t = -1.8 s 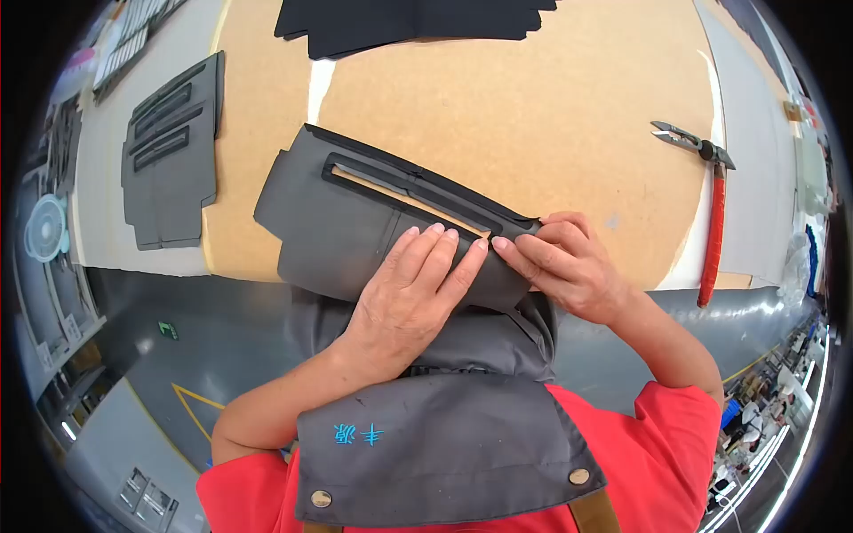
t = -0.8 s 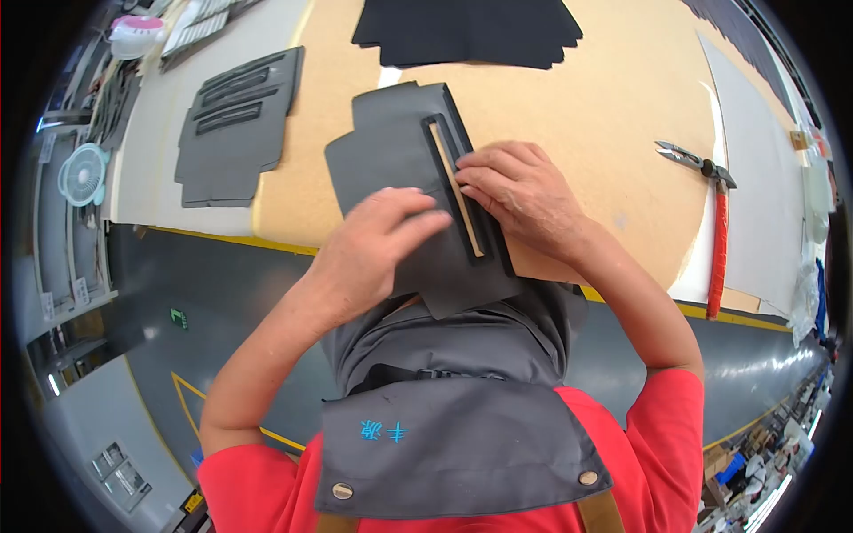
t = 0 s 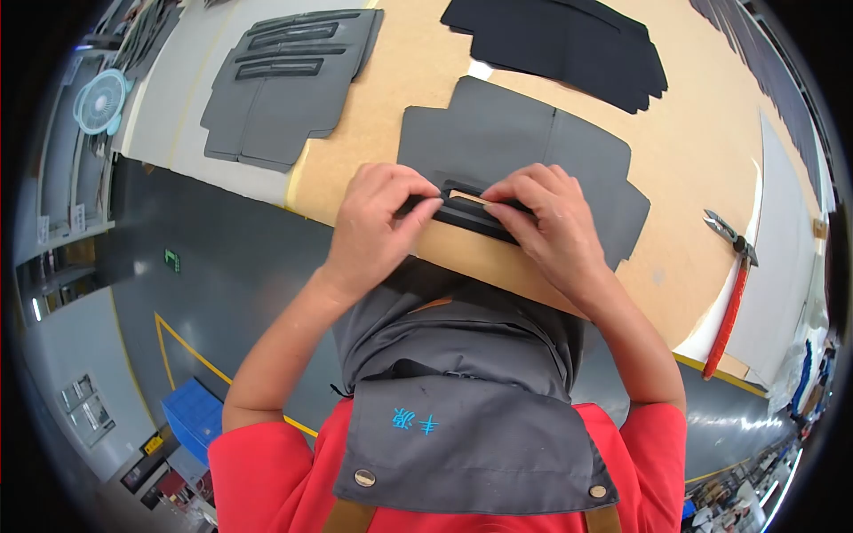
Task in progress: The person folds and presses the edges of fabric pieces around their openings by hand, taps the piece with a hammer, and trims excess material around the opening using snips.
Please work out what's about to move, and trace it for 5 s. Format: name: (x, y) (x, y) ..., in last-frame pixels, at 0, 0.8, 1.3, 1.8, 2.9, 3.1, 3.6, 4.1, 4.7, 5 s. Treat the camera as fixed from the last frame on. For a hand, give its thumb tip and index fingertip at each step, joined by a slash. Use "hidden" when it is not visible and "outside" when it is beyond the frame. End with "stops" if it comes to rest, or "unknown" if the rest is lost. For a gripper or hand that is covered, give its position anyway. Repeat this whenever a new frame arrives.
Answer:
grey and black slotted fabric panel: (530, 163) (518, 163) (520, 160) (519, 165) (529, 170) (531, 170) (535, 174) (525, 173) (517, 169) (515, 173)
left hand: (427, 202)/(428, 190) (423, 210)/(443, 193) (418, 216)/(446, 194) (403, 212)/(447, 193) (391, 212)/(446, 192) (389, 211)/(446, 193) (387, 214)/(440, 185) (407, 230)/(448, 194) (417, 231)/(456, 196) (428, 233)/(461, 196)
right hand: (495, 209)/(497, 199) (473, 208)/(472, 193) (484, 220)/(466, 193) (485, 224)/(470, 194) (479, 221)/(472, 192) (479, 222)/(472, 193) (480, 231)/(464, 198) (491, 232)/(475, 207) (496, 233)/(479, 208) (502, 236)/(503, 218)

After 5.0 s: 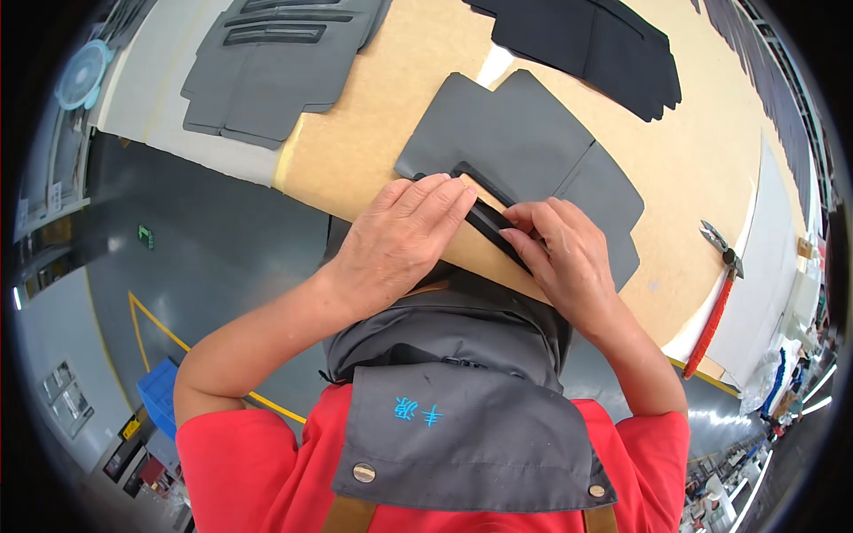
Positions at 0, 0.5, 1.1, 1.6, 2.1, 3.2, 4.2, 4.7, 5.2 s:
left hand: (434, 226)/(473, 189) (428, 228)/(475, 197) (437, 237)/(479, 202) (429, 236)/(480, 212) (442, 246)/(490, 218) (455, 259)/(495, 230) (450, 268)/(499, 245) stops
right hand: (512, 234)/(516, 216) (515, 234)/(500, 211) (518, 239)/(515, 220) (522, 253)/(507, 223) (521, 250)/(522, 234) (527, 260)/(527, 242) (530, 280)/(522, 250) stops

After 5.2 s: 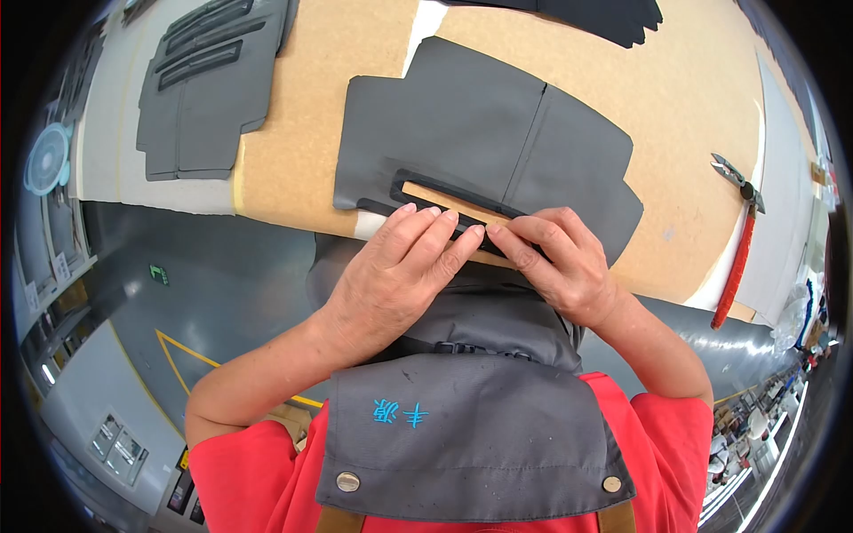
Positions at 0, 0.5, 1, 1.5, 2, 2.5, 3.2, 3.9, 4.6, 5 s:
grey and black slotted fabric panel: (494, 145) (495, 144) (496, 146) (496, 147) (489, 137) (487, 137) (477, 130) (479, 116) stops
left hand: (427, 261)/(475, 231) (426, 264)/(474, 235) (431, 268)/(480, 237) (430, 268)/(482, 235) (424, 258)/(472, 220) (427, 260)/(471, 220) (433, 259)/(474, 216) (460, 256)/(497, 210) (470, 260)/(509, 213) (480, 261)/(518, 215)
right hand: (517, 254)/(497, 225) (525, 254)/(506, 227) (527, 256)/(508, 232) (529, 260)/(514, 230) (518, 241)/(502, 219) (526, 254)/(499, 222) (524, 238)/(509, 223) (541, 233)/(529, 205) (536, 227)/(538, 216) (549, 228)/(557, 216)

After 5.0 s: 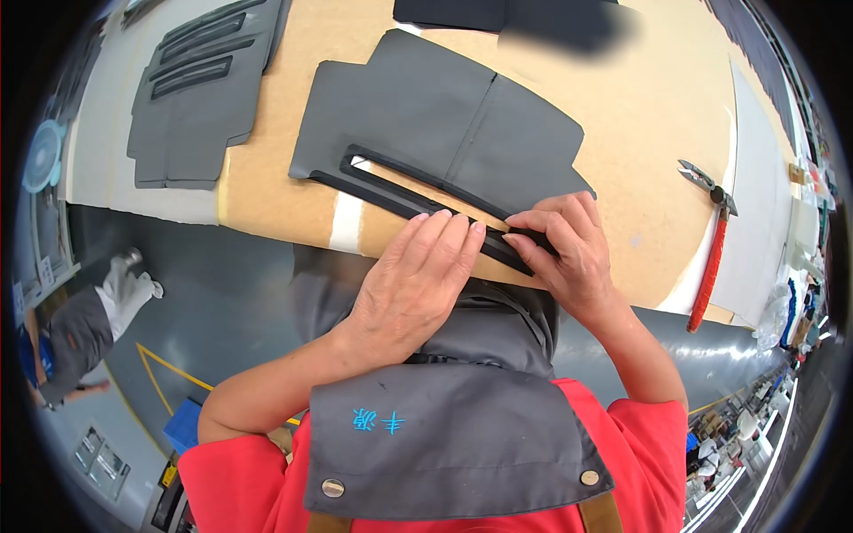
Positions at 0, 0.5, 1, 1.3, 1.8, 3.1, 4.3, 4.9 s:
grey and black slotted fabric panel: (449, 133) (449, 132) (451, 133) (450, 134) (449, 133) (465, 142) (498, 150) (493, 135)
red-handled hammer: (714, 253) (714, 253) (714, 253) (714, 253) (714, 253) (714, 253) (719, 239) (571, 249)
left hand: (446, 269)/(481, 224) (448, 267)/(485, 228) (457, 272)/(485, 232) (457, 269)/(488, 230) (458, 273)/(491, 235) (444, 273)/(499, 240) (493, 294)/(505, 241) (446, 256)/(448, 212)
right hand: (513, 237)/(519, 224) (507, 238)/(508, 231) (515, 241)/(519, 233) (512, 241)/(514, 232) (532, 253)/(515, 229) (547, 266)/(523, 237) (714, 229)/(714, 235) (559, 237)/(532, 189)

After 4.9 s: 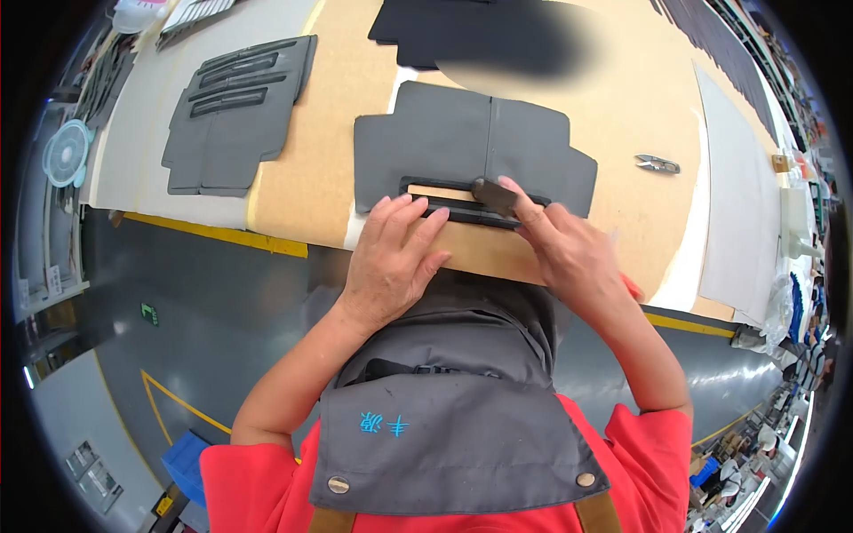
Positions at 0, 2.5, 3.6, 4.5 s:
grey and black slotted fabric panel: (477, 151) (501, 150) (487, 178) (485, 150)
red-handled hammer: (549, 235) (689, 239) (698, 224) (698, 224)
right hand: (539, 229)/(509, 185) (697, 209)/(694, 196) (581, 137)/(572, 133) (587, 108)/(580, 108)

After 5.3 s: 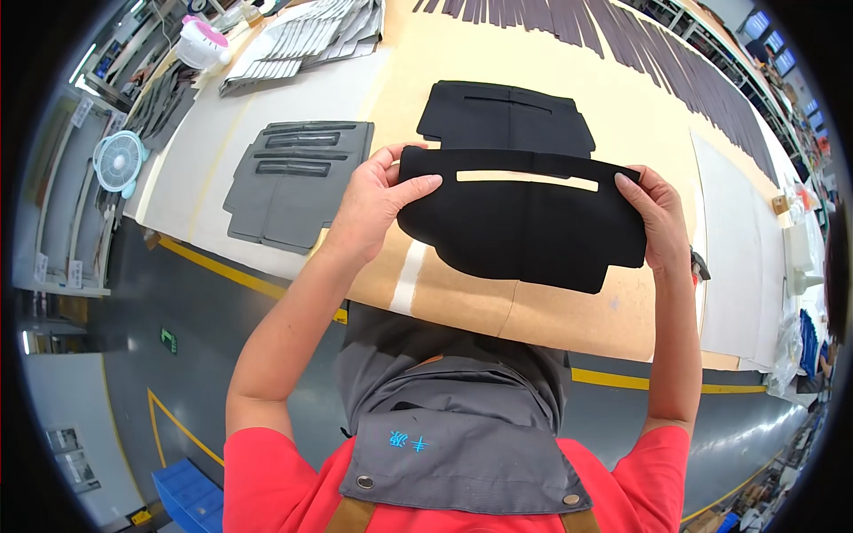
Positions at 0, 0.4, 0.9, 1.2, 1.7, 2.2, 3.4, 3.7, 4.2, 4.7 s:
grey and black slotted fabric panel: (522, 223) (523, 214) (519, 156) (514, 132) (502, 127) stops
grey slotted fabric panel: (285, 201) (285, 201) (285, 201) (285, 201) (285, 201) (291, 202) (305, 213) (297, 220) (476, 276) (492, 281)
left hand: (435, 180)/(427, 148) (436, 169)/(429, 142) (450, 110)/(440, 98) (450, 89)/(441, 79) (420, 81)/(428, 75) (181, 323)/(172, 322) (261, 161)/(260, 159) (266, 149)/(263, 159) (419, 251)/(422, 215) (445, 262)/(454, 222)
right hand: (619, 177)/(612, 174) (619, 171)/(611, 171) (594, 126)/(589, 129) (580, 105)/(575, 109) (539, 91)/(546, 76) (345, 165)/(352, 148) (344, 184)/(357, 163) (333, 196)/(343, 189) (555, 260)/(564, 253) (477, 216)/(477, 210)

